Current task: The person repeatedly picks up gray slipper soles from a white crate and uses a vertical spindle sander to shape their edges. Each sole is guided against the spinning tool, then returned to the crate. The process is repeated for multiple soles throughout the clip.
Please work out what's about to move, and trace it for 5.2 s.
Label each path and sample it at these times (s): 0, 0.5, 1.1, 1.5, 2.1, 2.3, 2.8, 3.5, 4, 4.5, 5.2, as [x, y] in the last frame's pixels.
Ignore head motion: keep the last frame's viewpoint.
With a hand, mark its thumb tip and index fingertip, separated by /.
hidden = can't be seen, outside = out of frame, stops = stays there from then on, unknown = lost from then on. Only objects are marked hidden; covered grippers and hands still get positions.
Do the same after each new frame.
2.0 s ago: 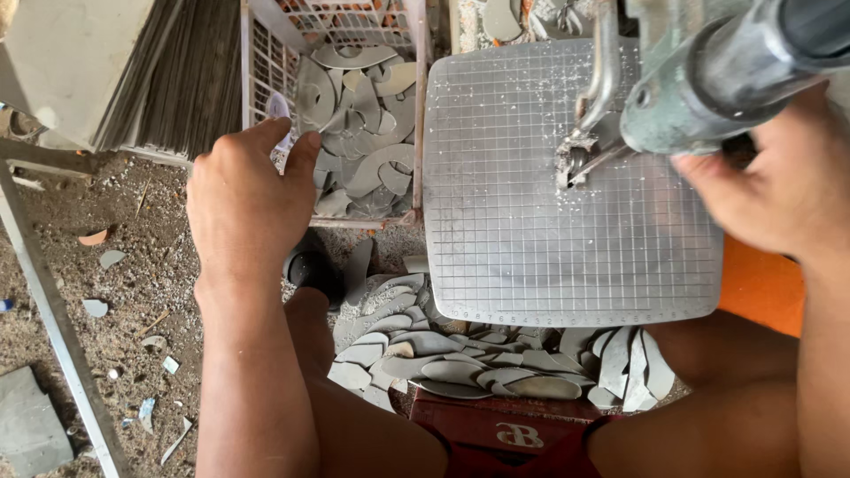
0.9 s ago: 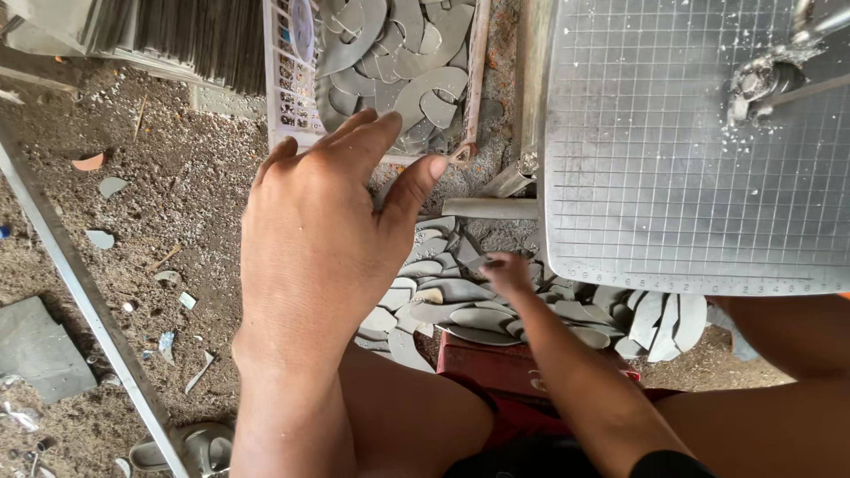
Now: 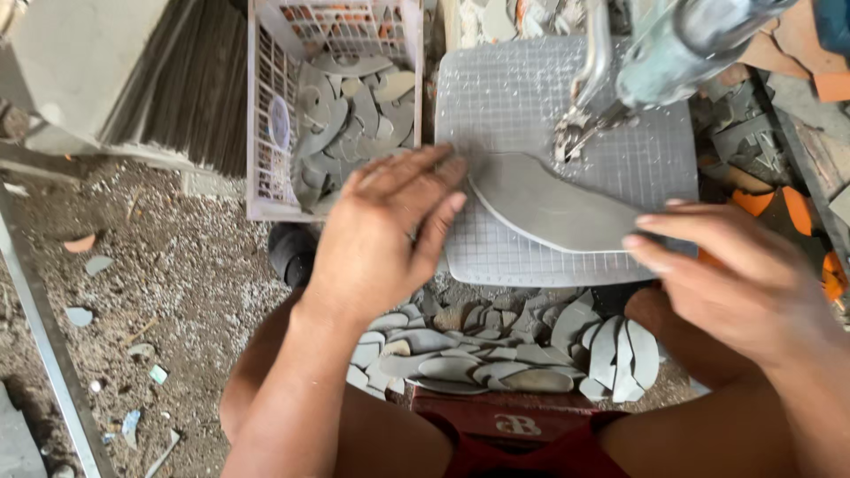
gray curved sole piece: [551, 212] [544, 187] [543, 186] [542, 189] [551, 196] [553, 194] [555, 196] [570, 189] [580, 184] [559, 191] [564, 176]
left hand: [464, 199]/[462, 166] [513, 220]/[487, 156] [517, 218]/[490, 154] [517, 214]/[492, 158] [539, 226]/[499, 178] [544, 224]/[503, 181] [558, 220]/[511, 181] [581, 211]/[538, 182] [597, 218]/[554, 174] [520, 250]/[528, 219] [563, 256]/[547, 220]
right hand: [659, 258]/[636, 247] [605, 260]/[607, 234] [599, 260]/[607, 234] [612, 247]/[614, 228] [646, 215]/[638, 212] [647, 209]/[640, 201] [646, 193]/[676, 200] [675, 136]/[680, 129] [657, 124]/[662, 129] [598, 215]/[612, 173] [600, 191]/[609, 162]

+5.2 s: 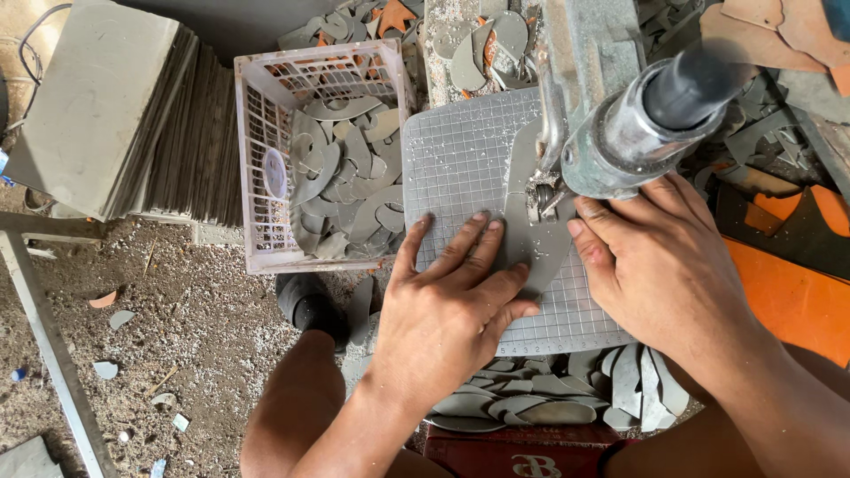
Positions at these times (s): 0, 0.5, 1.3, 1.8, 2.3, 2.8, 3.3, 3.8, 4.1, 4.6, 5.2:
gray curved sole piece: [534, 223] [530, 210] [525, 195] [522, 189] [512, 186] [505, 179] [497, 174] [490, 169] [485, 167] [479, 163] [470, 136]
left hand: [536, 310]/[519, 273] [556, 306]/[530, 271] [582, 287]/[552, 258] [523, 289]/[522, 233] [509, 288]/[508, 232] [500, 283]/[508, 228] [502, 280]/[509, 225] [501, 278]/[507, 223] [500, 275]/[505, 220] [501, 274]/[501, 217] [463, 203]/[437, 131]
right hand: [574, 235]/[584, 201] [579, 221]/[580, 199] [585, 204]/[591, 198] [562, 262]/[578, 223] [551, 277]/[577, 239] [559, 261]/[584, 229] [568, 245]/[583, 226] [574, 230]/[574, 212] [572, 223]/[575, 202] [591, 199]/[576, 196] [577, 170]/[570, 144]

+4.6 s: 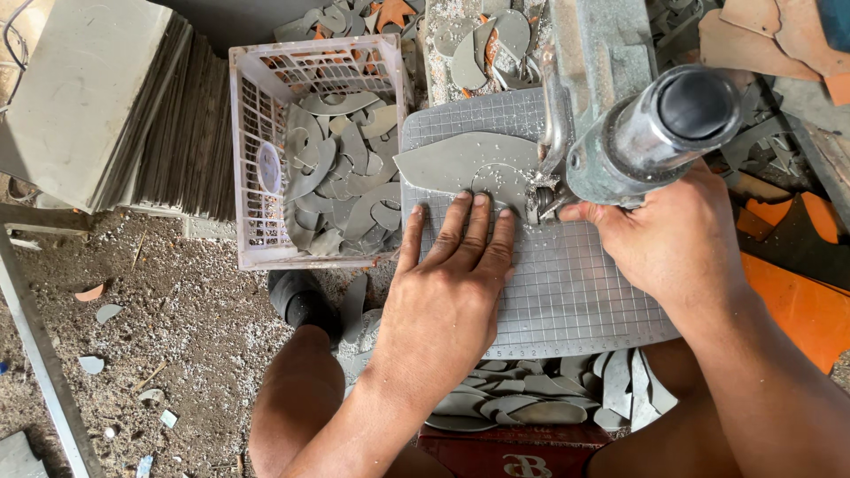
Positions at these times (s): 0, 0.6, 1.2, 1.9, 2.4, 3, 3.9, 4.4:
gray curved sole piece: [478, 161] [471, 133] [311, 190] stops
gray curved sole piece: hidden hidden hidden hidden hidden [473, 385] [569, 274] [518, 251]
left hand: [501, 273]/[502, 216] [465, 200]/[441, 127] [485, 219]/[492, 174] [394, 260]/[371, 216] [383, 304]/[363, 259] [398, 297]/[382, 257] [512, 350]/[503, 307] [498, 300]/[476, 237]
right hand: [591, 199]/[577, 196] [578, 170]/[572, 144] [600, 173]/[525, 161] [534, 290]/[516, 261] [498, 340]/[480, 318] [532, 382]/[511, 353] [622, 378]/[612, 343] [591, 325]/[582, 288]

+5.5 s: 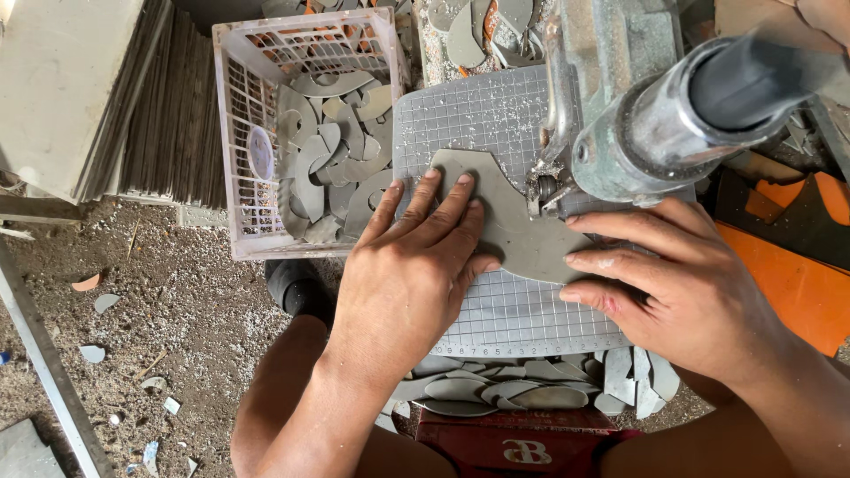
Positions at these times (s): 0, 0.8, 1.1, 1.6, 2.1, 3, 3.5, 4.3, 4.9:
gray curved sole piece: [515, 226] [542, 234] [547, 227] [555, 222] [564, 220] [526, 237] [529, 226] [528, 190] [528, 189]
left hand: [492, 264]/[474, 209] [522, 271]/[491, 214] [529, 268]/[490, 209] [541, 257]/[498, 211] [565, 248]/[512, 209] [486, 298]/[481, 246] [512, 299]/[496, 247] [572, 294]/[549, 252] [512, 292]/[509, 230]
right hand: [578, 300]/[573, 264] [619, 249]/[616, 219] [612, 235]/[621, 206] [612, 209]/[627, 169] [634, 139]/[650, 126] [566, 269]/[587, 216] [567, 241]/[585, 194] [586, 200]/[578, 173] [542, 276]/[576, 252]

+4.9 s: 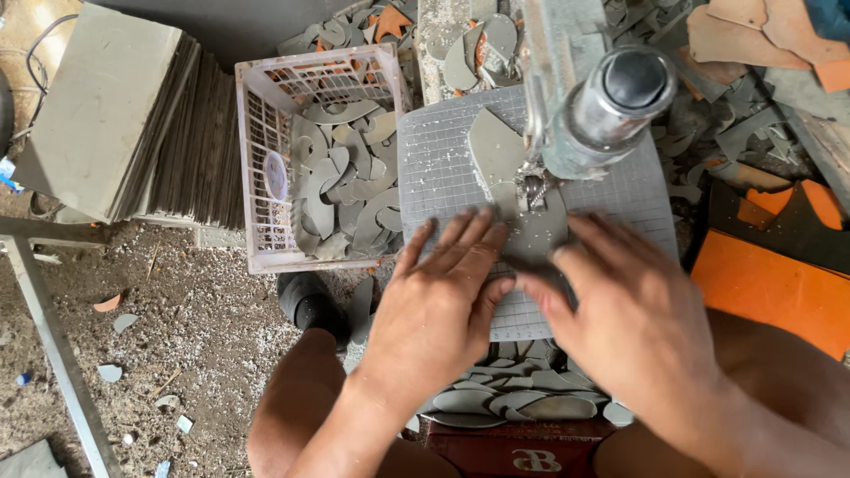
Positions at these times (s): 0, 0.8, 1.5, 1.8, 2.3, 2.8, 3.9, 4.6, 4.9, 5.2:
gray curved sole piece: [514, 189] [506, 178] [497, 172] [494, 169] [483, 165] [475, 161] [467, 155] [354, 196] [316, 210] [316, 210]
small gray cutout: hidden hidden hidden hidden hidden hidden hidden [497, 175] [517, 155] hidden
left hand: [504, 282]/[499, 226] [502, 273]/[500, 218] [499, 271]/[500, 216] [497, 270]/[499, 217] [493, 268]/[497, 212] [490, 262]/[494, 208] [499, 262]/[492, 199] [362, 168]/[325, 133] [484, 199]/[492, 159] [444, 194]/[433, 139]
right hand: [531, 268]/[562, 245] [533, 269]/[557, 247] [560, 249]/[562, 237] [566, 242]/[564, 231] [568, 225]/[568, 219] [569, 211]/[566, 204] [575, 190]/[567, 181] [602, 142]/[609, 130] [589, 153]/[555, 130] [653, 128]/[624, 82]

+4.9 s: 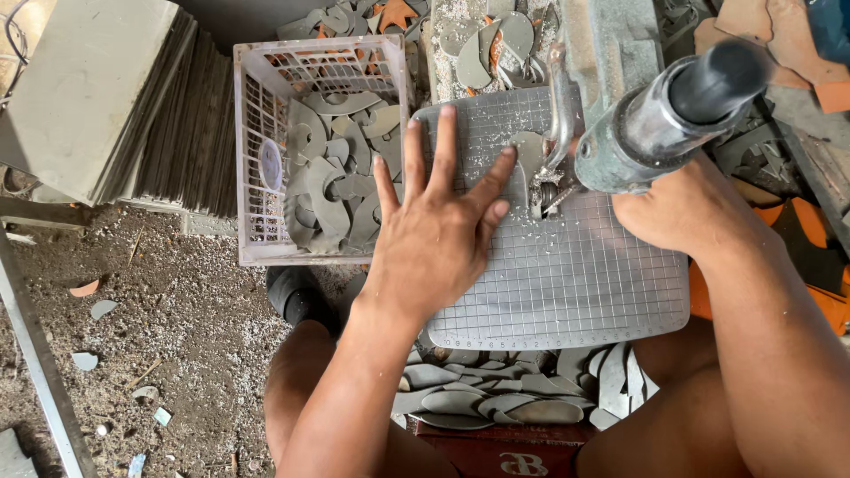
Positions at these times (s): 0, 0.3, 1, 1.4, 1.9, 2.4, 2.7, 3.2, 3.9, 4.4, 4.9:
gray curved sole piece: hidden hidden hidden hidden [538, 246] [485, 286] [497, 292] [594, 296] [592, 253] [558, 256] [555, 249]
left hand: [498, 203]/[506, 162] [457, 196]/[448, 140] [388, 279]/[386, 255] [401, 297]/[389, 269] [463, 309]/[460, 275] [600, 417]/[586, 322] [442, 287]/[415, 217] [503, 340]/[470, 254] [538, 373]/[520, 336] [512, 308]/[502, 288] [512, 293]/[503, 271]
right hand: [603, 162]/[572, 137] [665, 141]/[640, 93] [485, 340]/[470, 322] [525, 401]/[514, 386] [599, 330]/[603, 272] [593, 323]/[582, 309] [589, 330]/[576, 318] [659, 315]/[677, 298] [550, 405]/[523, 321] [605, 287]/[588, 215] [621, 248]/[590, 205]

